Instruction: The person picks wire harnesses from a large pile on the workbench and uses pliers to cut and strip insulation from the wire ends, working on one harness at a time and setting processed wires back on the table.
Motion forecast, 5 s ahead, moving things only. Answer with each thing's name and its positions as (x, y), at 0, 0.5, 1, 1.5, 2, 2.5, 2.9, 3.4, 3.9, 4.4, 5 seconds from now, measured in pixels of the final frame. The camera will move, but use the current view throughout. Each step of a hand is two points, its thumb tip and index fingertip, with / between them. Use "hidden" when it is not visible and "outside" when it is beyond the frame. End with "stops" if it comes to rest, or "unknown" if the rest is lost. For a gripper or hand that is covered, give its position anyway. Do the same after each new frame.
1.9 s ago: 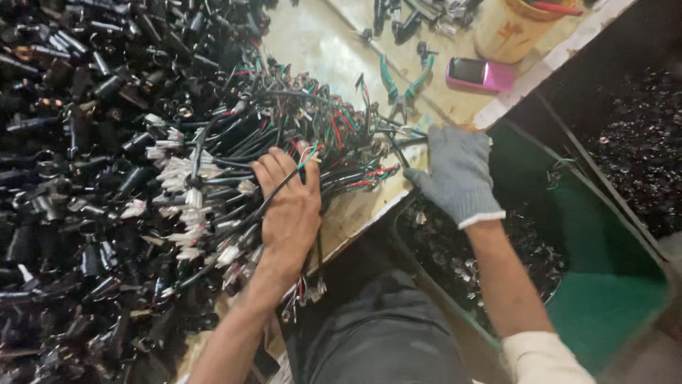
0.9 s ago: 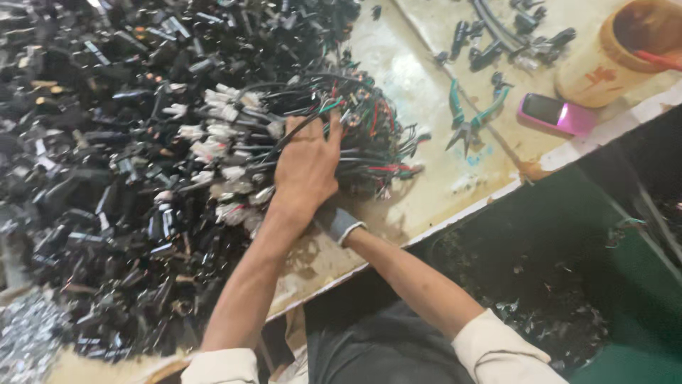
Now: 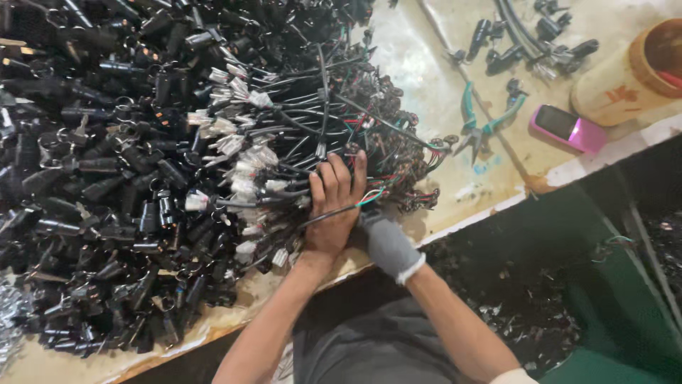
red-handled brush: (670, 79) (670, 79) outside (453, 98) (427, 96) (445, 102) (425, 103) (407, 123) (460, 104) (418, 32) (401, 26)
bundle of black wire harnesses: (309, 155) (305, 165) (313, 169) stops
left hand: (346, 191)/(354, 157) (371, 230)/(360, 193) (378, 225)/(368, 187) (371, 231)/(364, 195) (361, 225)/(367, 194) (367, 223)/(372, 193) (392, 235)/(373, 193) (386, 232)/(372, 194) (364, 225)/(371, 196) (374, 230)/(369, 197) (378, 231)/(366, 194)
right hand: (344, 233)/(343, 218) outside outside (485, 90)/(482, 94) (438, 94)/(442, 92) (436, 97)/(440, 100) (416, 102)/(419, 103) (409, 134)/(413, 133) (464, 93)/(462, 101) (404, 10)/(409, 16) outside

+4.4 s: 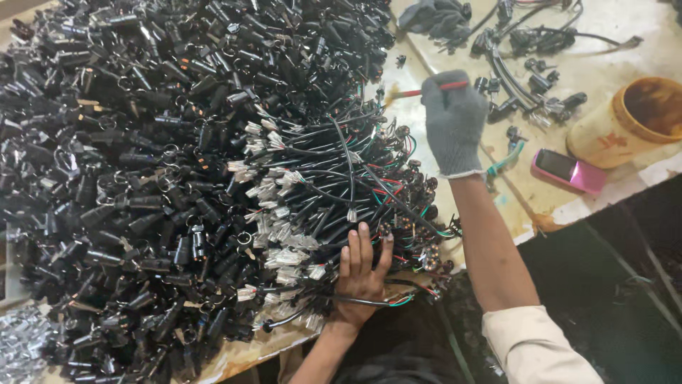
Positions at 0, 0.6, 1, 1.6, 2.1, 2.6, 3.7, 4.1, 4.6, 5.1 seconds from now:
red-handled brush: (424, 91) (410, 85) (393, 70) (391, 55) (650, 114) hidden hidden hidden hidden hidden
bundle of black wire harnesses: (336, 208) (336, 208) (336, 208) (336, 208) (336, 208) (336, 208) (337, 195) (329, 167) (322, 187) (329, 203)
teal-handled pliers: (496, 166) (496, 166) (496, 166) (496, 166) (496, 166) (470, 172) (350, 233) (315, 251) (320, 140) (334, 194)
left hand: (388, 266)/(383, 233) (392, 267)/(381, 231) (402, 270)/(382, 228) (380, 259)/(377, 226) (400, 273)/(381, 232) (368, 275)/(383, 236) (341, 315)/(347, 279) (311, 272)/(317, 236) (330, 294)/(314, 262) (360, 331)/(343, 298)
right hand: (411, 74)/(415, 78) (407, 37)/(416, 56) (386, 32)/(393, 44) (381, 19)/(390, 25) (650, 144)/(675, 116) (458, 168)/(472, 159) (361, 274)/(356, 261) (322, 230)/(318, 216) (331, 119)/(347, 112) (341, 146)/(363, 139)

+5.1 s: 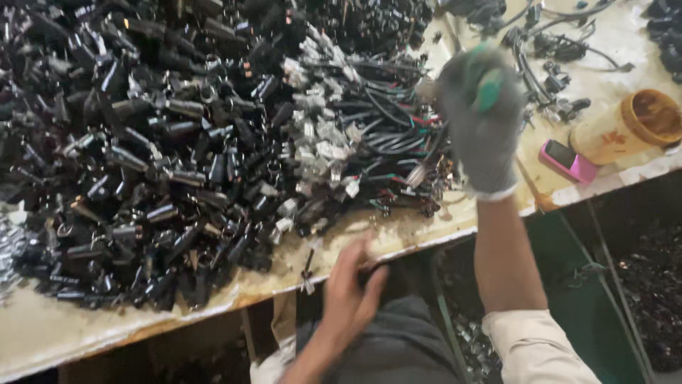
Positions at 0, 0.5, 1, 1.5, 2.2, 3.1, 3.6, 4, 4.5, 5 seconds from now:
teal-handled pliers: (485, 87) (460, 259) (339, 236) (386, 239) (391, 226) (390, 222) (391, 225) stops
left hand: (384, 272)/(370, 241) (384, 249)/(394, 241) (330, 268)/(326, 250) (335, 281)/(330, 279) (396, 341)/(390, 329) (311, 319)/(305, 313) (311, 310)/(304, 306) (311, 298)/(303, 297) (312, 279)/(306, 279) (298, 300)/(291, 300)
right hand: (431, 76)/(455, 72) (432, 240)/(441, 225) (347, 242)/(352, 228) (387, 238)/(395, 224) (387, 228)/(401, 211) (377, 218)/(395, 205) (375, 224)/(381, 206) (373, 229)/(380, 208) (373, 215)/(379, 199) (357, 203)/(365, 189)

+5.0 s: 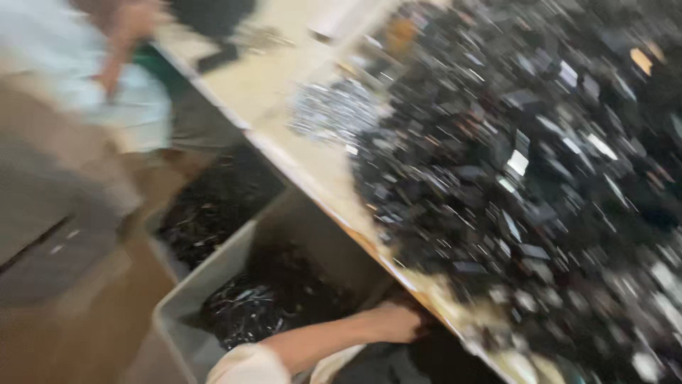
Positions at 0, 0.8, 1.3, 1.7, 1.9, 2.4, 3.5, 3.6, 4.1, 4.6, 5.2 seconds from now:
black wire harness with white plug: hidden (542, 365) (542, 365) outside outside outside outside outside outside stops
black wire harness with white plug: hidden hidden hidden hidden (566, 379) (566, 379) (566, 379) (566, 379) (566, 379) (551, 379) (547, 372)
black ignition lock barrel: hidden (462, 223) (482, 339) outside outside outside outside outside hidden hidden hidden
left hand: (425, 337)/(417, 329) (478, 243)/(469, 217) (498, 382)/(491, 380) outside outside outside outside outside (438, 292)/(458, 287) (478, 314)/(492, 307) outside/(535, 377)
right hand: (565, 351)/(587, 352) outside outside outside outside outside outside outside outside outside outside

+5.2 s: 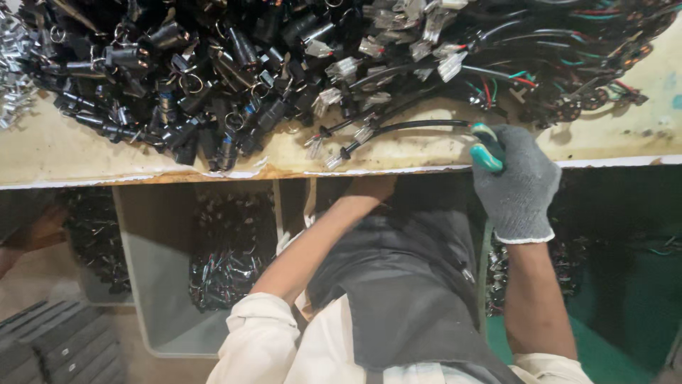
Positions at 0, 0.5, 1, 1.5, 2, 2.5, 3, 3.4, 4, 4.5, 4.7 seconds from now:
teal-handled pliers: (487, 151) (571, 163) (432, 264) (562, 222) (462, 178) (477, 171) (482, 162) (488, 276) (555, 220) (481, 137) (500, 99)
black wire harness with white plug: (418, 125) (432, 126) (384, 157) (378, 162) (414, 231) (421, 220) (421, 220) hidden hidden hidden hidden
black wire harness with white plug: hidden hidden (439, 136) (439, 136) (439, 136) (471, 115) (464, 112) (447, 133) (471, 137) (455, 215) (431, 211)
black ignition lock barrel: hidden (405, 223) (400, 221) (397, 236) (354, 225) (361, 219) (361, 219) hidden hidden hidden hidden
black ignition lock barrel: hidden hidden hidden hidden hidden (278, 115) (305, 141) (398, 226) (396, 232) hidden hidden
left hand: (412, 158)/(424, 129) (431, 236)/(434, 212) (420, 239)/(424, 205) (416, 255)/(412, 225) (369, 252)/(381, 232) (268, 132)/(255, 106) (336, 151)/(313, 116) (399, 229)/(412, 213) (409, 245)/(412, 217) (379, 243)/(400, 199) (390, 240)/(401, 215)
right hand: (478, 148)/(494, 139) (512, 176)/(526, 163) (426, 233)/(431, 220) (519, 236)/(491, 214) (442, 182)/(469, 166) (476, 165)/(495, 151) (491, 167)/(504, 127) (420, 233)/(422, 225) (486, 231)/(486, 219) (455, 111)/(467, 77) (496, 111)/(526, 100)

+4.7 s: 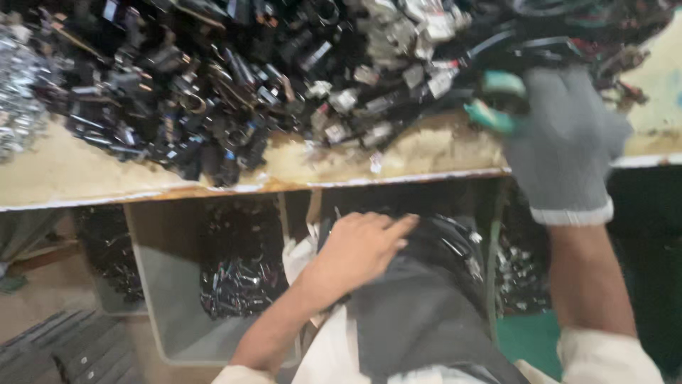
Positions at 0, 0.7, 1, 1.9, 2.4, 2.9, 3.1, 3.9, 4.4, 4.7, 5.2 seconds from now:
teal-handled pliers: (499, 105) (523, 142) (514, 243) (459, 235) (520, 166) (548, 221) (492, 176) (520, 156) (555, 152) (504, 247) (604, 234)
black wire harness with white plug: hidden (441, 111) (415, 155) (391, 154) (405, 183) (425, 224) (425, 224) (425, 224) (425, 224) hidden hidden
black wire harness with white plug: hidden hidden hidden hidden hidden hidden (480, 135) (467, 120) (447, 138) (415, 152) (366, 135)
black ignition lock barrel: hidden (324, 128) (395, 225) (404, 224) (420, 266) (379, 243) (366, 236) (366, 236) hidden hidden hidden
black ignition lock barrel: hidden hidden hidden hidden hidden hidden hidden hidden (359, 202) (394, 225) (393, 234)
left hand: (395, 246)/(405, 221) (339, 143)/(337, 116) (401, 231)/(418, 216) (415, 230)/(415, 211) (434, 278)/(427, 238) (377, 215)/(380, 197) (319, 102)/(307, 79) (319, 76)/(334, 56) (345, 209)/(358, 159) (404, 237)/(412, 207) (413, 242)/(415, 218)
right hand: (496, 116)/(525, 105) (489, 150)/(503, 126) (455, 227)/(458, 216) (434, 236)/(441, 227) (511, 218)/(506, 200) (529, 161)/(546, 141) (479, 170)/(491, 159) (493, 150)/(497, 139) (507, 161)/(525, 141) (441, 229)/(444, 226) (492, 230)/(488, 240)

